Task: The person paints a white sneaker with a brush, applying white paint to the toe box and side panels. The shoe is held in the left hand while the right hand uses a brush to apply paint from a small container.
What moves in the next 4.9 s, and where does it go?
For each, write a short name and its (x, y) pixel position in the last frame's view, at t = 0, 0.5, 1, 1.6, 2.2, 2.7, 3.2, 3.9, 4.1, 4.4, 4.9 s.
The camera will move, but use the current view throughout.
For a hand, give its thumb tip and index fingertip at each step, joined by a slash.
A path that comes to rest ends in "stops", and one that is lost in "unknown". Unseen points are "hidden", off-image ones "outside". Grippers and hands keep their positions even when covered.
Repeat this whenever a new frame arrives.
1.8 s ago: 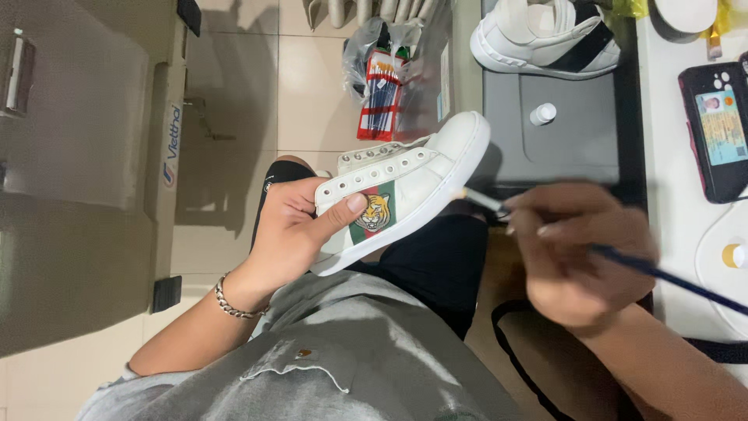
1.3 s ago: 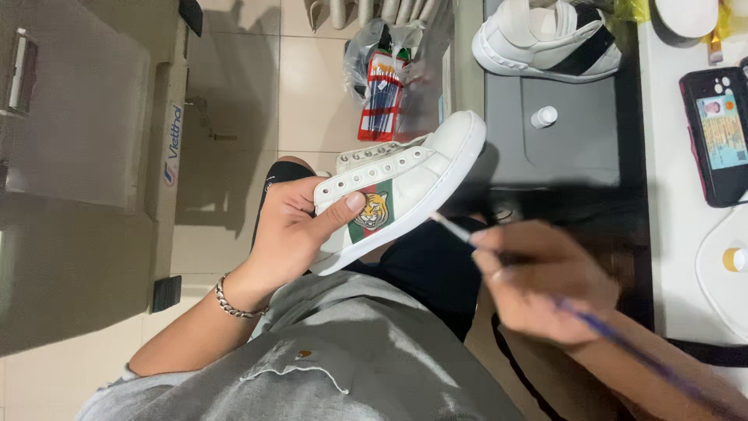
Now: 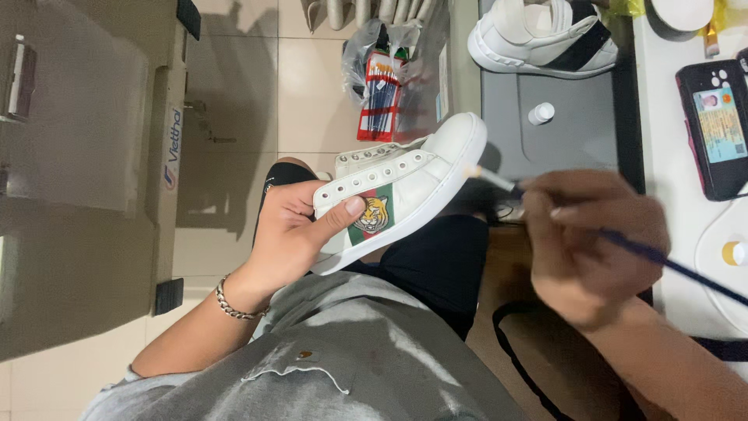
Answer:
white sneaker with tiger patch: (402, 194) (404, 196) (400, 195) (382, 180) (380, 183) (380, 184) (382, 186) (382, 191) (384, 191) (392, 200) (394, 201)
blue-handled paintbrush: (608, 234) (616, 223) (607, 281) (599, 245) (608, 232) (619, 220) (623, 209) (630, 214) (632, 210) (628, 212) (617, 223)
left hand: (359, 204)/(363, 210) (361, 207)/(357, 220) (359, 207)/(347, 229) (363, 213)/(350, 234) (364, 218)/(327, 246) (365, 218)/(334, 244) (368, 221)/(343, 240) (365, 227)/(342, 250) (364, 223)/(331, 250) (358, 217)/(341, 240) (354, 209)/(328, 236)
right hand: (533, 193)/(564, 219) (538, 190)/(581, 205) (550, 263)/(529, 256) (515, 213)/(543, 239) (528, 194)/(557, 219) (545, 176)/(573, 217) (551, 166)/(579, 204) (554, 174)/(587, 207) (556, 173)/(586, 206) (549, 175)/(582, 201) (536, 196)/(573, 218)

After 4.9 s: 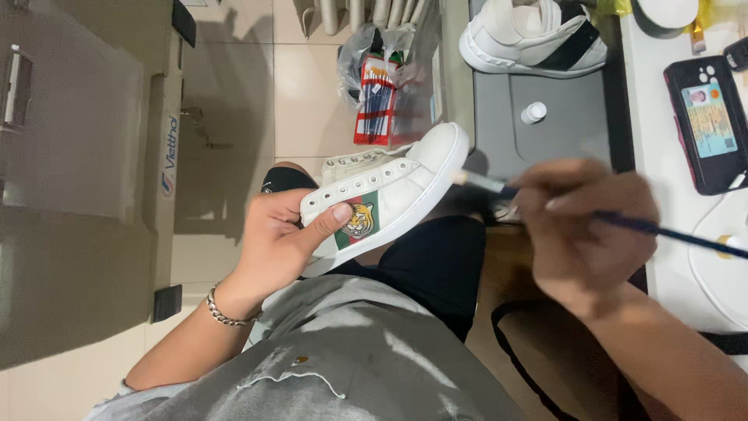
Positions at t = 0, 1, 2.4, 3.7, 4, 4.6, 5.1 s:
white sneaker with tiger patch: (386, 201) (387, 192) (383, 198) (350, 163) (329, 154) (363, 148) (403, 171)
blue-handled paintbrush: (603, 216) (569, 235) (599, 234) (652, 122) (638, 107) (699, 106) (656, 109)
left hand: (346, 209)/(321, 237) (349, 200)/(335, 226) (345, 203)/(328, 228) (321, 164)/(333, 157) (297, 145)/(319, 136) (347, 155)/(355, 152) (391, 179)/(389, 171)
right hand: (524, 191)/(560, 212) (485, 204)/(517, 225) (500, 208)/(539, 223) (617, 96)/(656, 105) (624, 88)/(666, 91) (604, 95)/(618, 95) (573, 107)/(579, 104)

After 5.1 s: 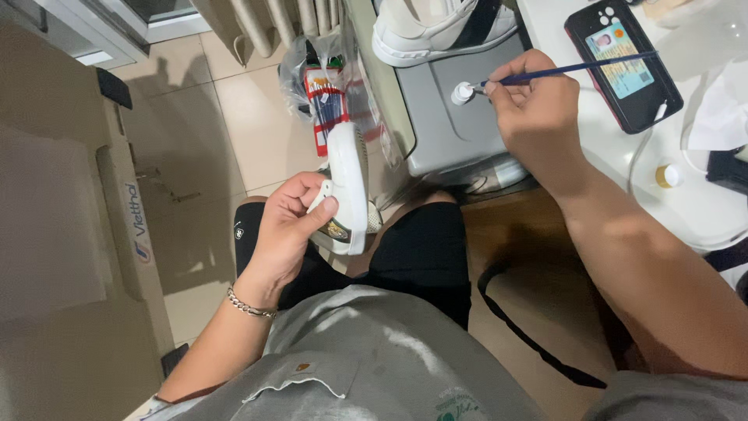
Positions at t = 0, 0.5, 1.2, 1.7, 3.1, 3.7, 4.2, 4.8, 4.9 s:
white sneaker with tiger patch: (346, 191) (353, 191) (357, 195) (339, 209) (337, 235) (330, 227) (334, 226) (335, 234) (334, 236)
blue-handled paintbrush: (561, 70) (553, 75) (552, 75) (568, 81) (509, 159) (524, 246) (527, 279) (507, 226) (506, 219)
left hand: (335, 202)/(333, 194) (349, 217)/(340, 197) (346, 217)/(340, 199) (330, 230)/(330, 209) (332, 269)/(333, 249) (328, 257)/(327, 237) (326, 251)/(323, 232) (330, 259)/(331, 235) (331, 260)/(331, 237)
right hand: (488, 86)/(493, 82) (489, 90)/(489, 86) (490, 89)/(490, 82) (549, 72)/(565, 66) (464, 156)/(495, 162) (448, 227)/(489, 236) (436, 259)/(466, 261) (444, 210)/(482, 214) (447, 206)/(484, 210)

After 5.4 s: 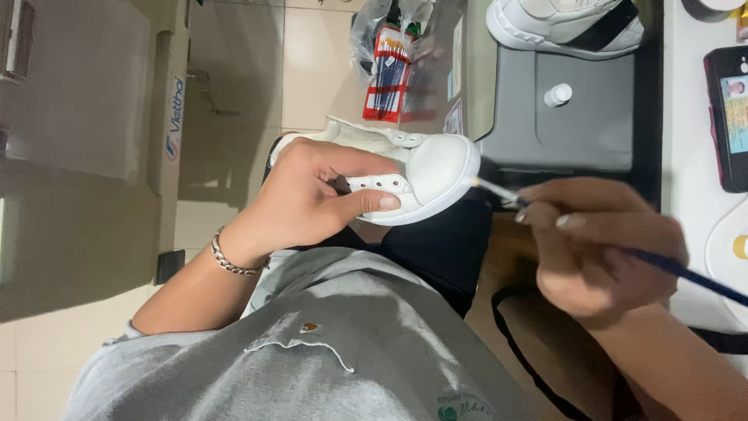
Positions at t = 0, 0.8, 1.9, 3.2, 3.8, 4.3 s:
white sneaker with tiger patch: (392, 173) (365, 157) (357, 156) (345, 149) stops
blue-handled paintbrush: (614, 243) (597, 240) (610, 222) (610, 193) (611, 188) (610, 185)
left hand: (394, 201)/(403, 175) (388, 192)/(392, 182) (384, 200)/(392, 188) (352, 197)/(390, 196) (373, 205)/(392, 199) (366, 202)/(392, 198)
right hand: (533, 213)/(555, 226) (525, 209)/(596, 252) (520, 198)/(575, 210) (539, 173)/(581, 186) stops

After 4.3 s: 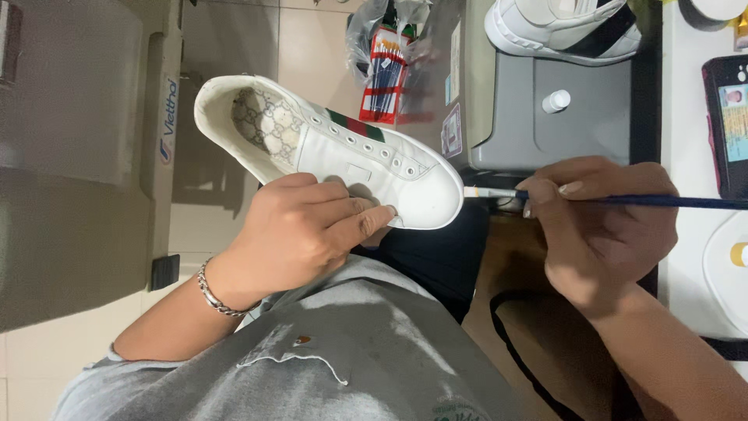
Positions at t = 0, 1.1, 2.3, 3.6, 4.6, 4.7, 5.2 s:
white sneaker with tiger patch: (334, 154) (332, 155) (374, 171) (408, 190) (411, 186) (412, 188) (411, 195)
blue-handled paintbrush: (608, 198) (604, 202) (618, 207) (644, 222) (601, 317) (603, 320) (629, 251)
left hand: (361, 212)/(387, 208) (384, 227)/(371, 227) (385, 218)/(393, 208) (394, 221)/(393, 198) (397, 210)/(396, 183) (397, 211)/(397, 185) (395, 220)/(395, 193)
right hand: (536, 181)/(576, 194) (511, 192)/(550, 201) (558, 199)/(599, 201) (580, 194)/(627, 215) (493, 276)/(519, 277) (487, 259)/(519, 270) (533, 216)/(579, 233)

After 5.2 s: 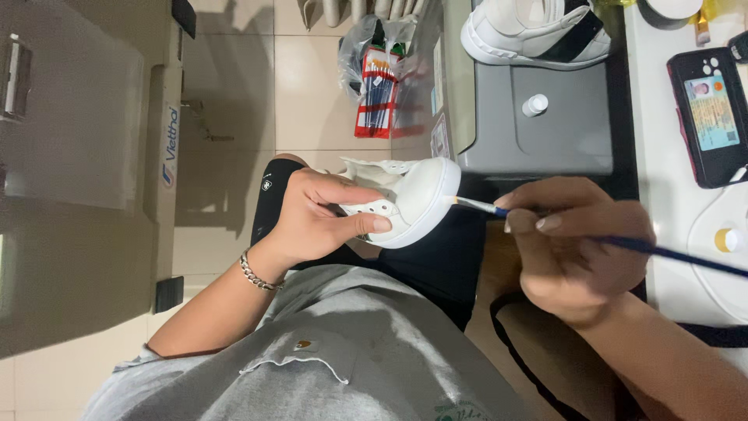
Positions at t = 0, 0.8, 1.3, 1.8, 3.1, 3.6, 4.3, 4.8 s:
blue-handled paintbrush: (600, 239) (602, 163) (605, 211) (596, 244) (587, 267) (594, 221) (599, 230) (593, 264)
left hand: (386, 226)/(384, 201) (381, 240)/(377, 217) (378, 240)/(376, 214) (379, 213)/(375, 187) (385, 219)/(381, 193) (387, 220)/(383, 193) (386, 215)/(381, 188) (387, 212)/(385, 187)
right hand: (511, 212)/(552, 225) (560, 156)/(587, 167) (551, 201)/(592, 209) (513, 244)/(550, 241) (494, 229)/(521, 247) (526, 199)/(573, 211) (519, 203)/(561, 216) (489, 244)/(514, 247)

